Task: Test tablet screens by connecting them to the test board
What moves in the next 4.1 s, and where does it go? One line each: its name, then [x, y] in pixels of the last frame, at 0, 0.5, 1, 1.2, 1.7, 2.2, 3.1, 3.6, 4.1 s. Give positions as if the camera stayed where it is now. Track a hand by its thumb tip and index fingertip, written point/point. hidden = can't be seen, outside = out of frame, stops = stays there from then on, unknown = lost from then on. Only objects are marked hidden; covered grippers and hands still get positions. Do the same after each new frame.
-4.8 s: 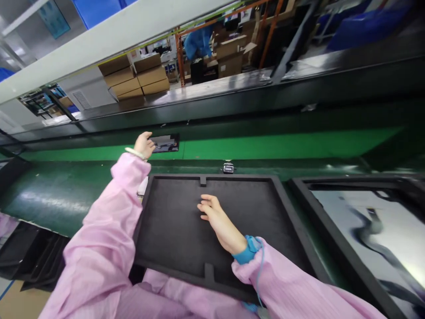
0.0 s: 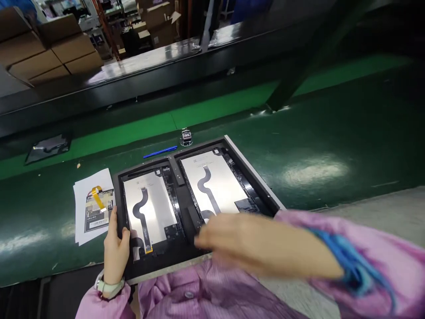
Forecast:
black foam tray with white edge: [188, 204] [189, 207] [189, 203] [190, 204] [189, 199] [189, 192] [186, 194] [185, 191] [194, 209]
tablet screen with black flex cable: [151, 211] [151, 212] [152, 210] [152, 211] [152, 204] [153, 196] [152, 197] [154, 199] [158, 216]
tablet screen with black flex cable: [219, 186] [216, 191] [214, 189] [216, 189] [217, 184] [218, 181] [214, 182] [213, 181] [225, 196]
left hand: [126, 227]/[114, 206] [126, 226]/[116, 207] [125, 224]/[115, 207] [125, 223]/[116, 206] [126, 214]/[116, 195] [126, 209]/[120, 188] [93, 217]/[102, 207] [129, 210]/[131, 197] [130, 242]/[135, 224]
right hand: [205, 237]/[191, 235] [188, 140]/[183, 131] [188, 140]/[184, 132] [187, 140]/[183, 132] [231, 203]/[222, 168] [251, 221]/[257, 179] [195, 221]/[188, 199] [199, 235]/[201, 231] [218, 262]/[216, 268]

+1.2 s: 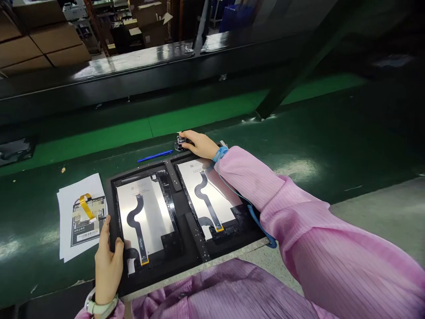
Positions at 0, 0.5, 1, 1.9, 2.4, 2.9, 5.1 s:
black foam tray with white edge: [186, 211] [185, 205] [185, 199] [184, 202] [183, 199] [192, 217] [192, 203]
tablet screen with black flex cable: [146, 219] [146, 211] [148, 204] [148, 206] [149, 207] [154, 226] [152, 211]
tablet screen with black flex cable: [212, 196] [213, 191] [215, 188] [212, 189] [211, 188] [222, 203] [222, 191]
left hand: [117, 235]/[106, 215] [118, 224]/[107, 204] [119, 218]/[112, 195] [80, 229]/[91, 217] [122, 220]/[124, 205] [123, 255]/[128, 235] [151, 279]/[157, 315]
right hand: [182, 144]/[178, 137] [228, 210]/[218, 174] [245, 227]/[250, 185] [193, 230]/[185, 206] [196, 244]/[198, 239] [217, 272]/[215, 278] unknown

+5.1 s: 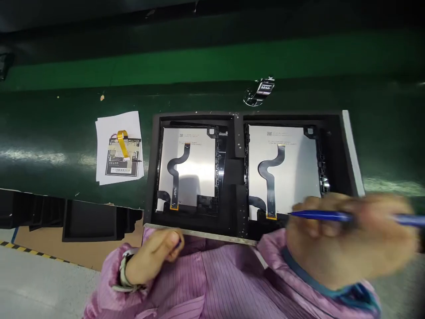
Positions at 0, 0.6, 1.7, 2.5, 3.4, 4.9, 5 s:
tablet screen with black flex cable: [190, 170] [190, 170] [190, 170] [155, 151] [155, 148] [217, 159] [217, 159]
blue marker pen: hidden [220, 225] [239, 195] [237, 210] [186, 199] hidden [386, 243]
blue pen cap: [178, 243] [166, 210] [171, 203] [125, 187] [121, 183] hidden hidden
left hand: [179, 230]/[175, 254] [163, 212]/[170, 213] [173, 203]/[175, 205] [143, 188]/[145, 162] [136, 189]/[141, 167] [211, 188]/[208, 161] [215, 186]/[212, 162]

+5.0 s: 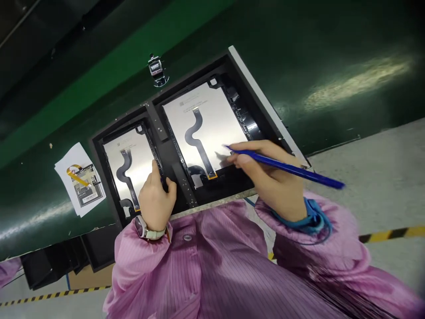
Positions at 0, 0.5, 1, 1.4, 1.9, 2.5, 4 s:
tablet screen with black flex cable: [207, 133] [207, 133] [207, 133] [207, 133] [207, 133] [207, 133] [191, 148]
blue marker pen: [284, 167] [263, 165] [282, 159] [277, 165] [297, 179] [302, 181] [277, 233]
blue pen cap: hidden hidden hidden [177, 171] [181, 173] [169, 164] [165, 162]
left hand: [165, 180]/[154, 161] [191, 178]/[187, 163] [187, 167]/[180, 156] [187, 161]/[179, 148] [192, 161]/[188, 147] [190, 158]/[188, 144] [189, 139]/[167, 121]
right hand: [242, 158]/[235, 153] [228, 165]/[234, 171] [267, 150]/[267, 141] [260, 157]/[262, 147] [265, 170]/[281, 155] [269, 171]/[293, 158] [240, 207]/[240, 226]

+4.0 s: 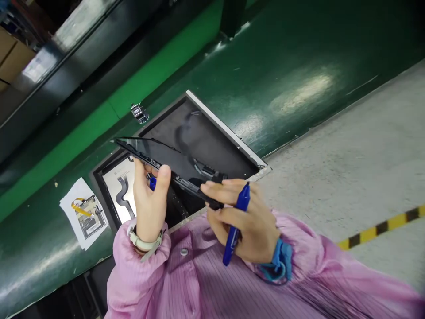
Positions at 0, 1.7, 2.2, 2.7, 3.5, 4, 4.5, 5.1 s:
tablet screen with black flex cable: [174, 168] [163, 179] hidden hidden [181, 167] stops
blue marker pen: [236, 223] [230, 205] hidden hidden [204, 222] [195, 237] [114, 213] [90, 189]
blue pen cap: [152, 183] [148, 187] [146, 218] [160, 225] [185, 237] [180, 242] hidden hidden
left hand: [165, 163]/[151, 152] [159, 171]/[148, 151] [145, 215]/[161, 201] [168, 217]/[173, 204] [190, 244]/[194, 230] [193, 249]/[185, 222] [124, 231]/[116, 212] [104, 201]/[102, 189]
right hand: [211, 208]/[210, 223] [210, 214]/[205, 183] unknown

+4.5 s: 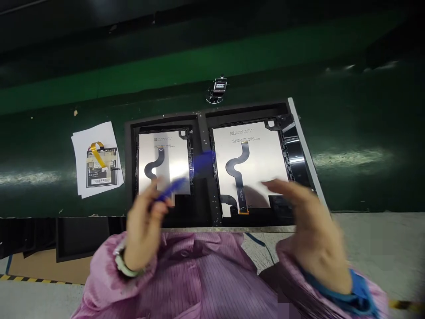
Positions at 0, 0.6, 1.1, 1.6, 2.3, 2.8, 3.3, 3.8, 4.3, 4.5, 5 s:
tablet screen with black flex cable: [252, 168] [252, 168] [251, 163] [253, 161] [247, 157] stops
blue marker pen: [181, 182] [122, 133] [119, 140] [119, 140] [119, 140] [119, 140] hidden hidden hidden hidden hidden
test board with orange flex cable: [102, 167] [102, 167] [102, 167] [102, 167] [102, 167] [106, 170] [113, 172] [106, 172] [113, 173] stops
left hand: [160, 203]/[161, 178] [126, 154]/[128, 139] [126, 153]/[130, 139] [125, 155]/[129, 140] [94, 162]/[107, 147] [103, 157]/[93, 147] [112, 160]/[101, 146] [101, 133]/[111, 130] [123, 152]/[128, 156] [126, 156]/[127, 162] [133, 162]/[134, 168]

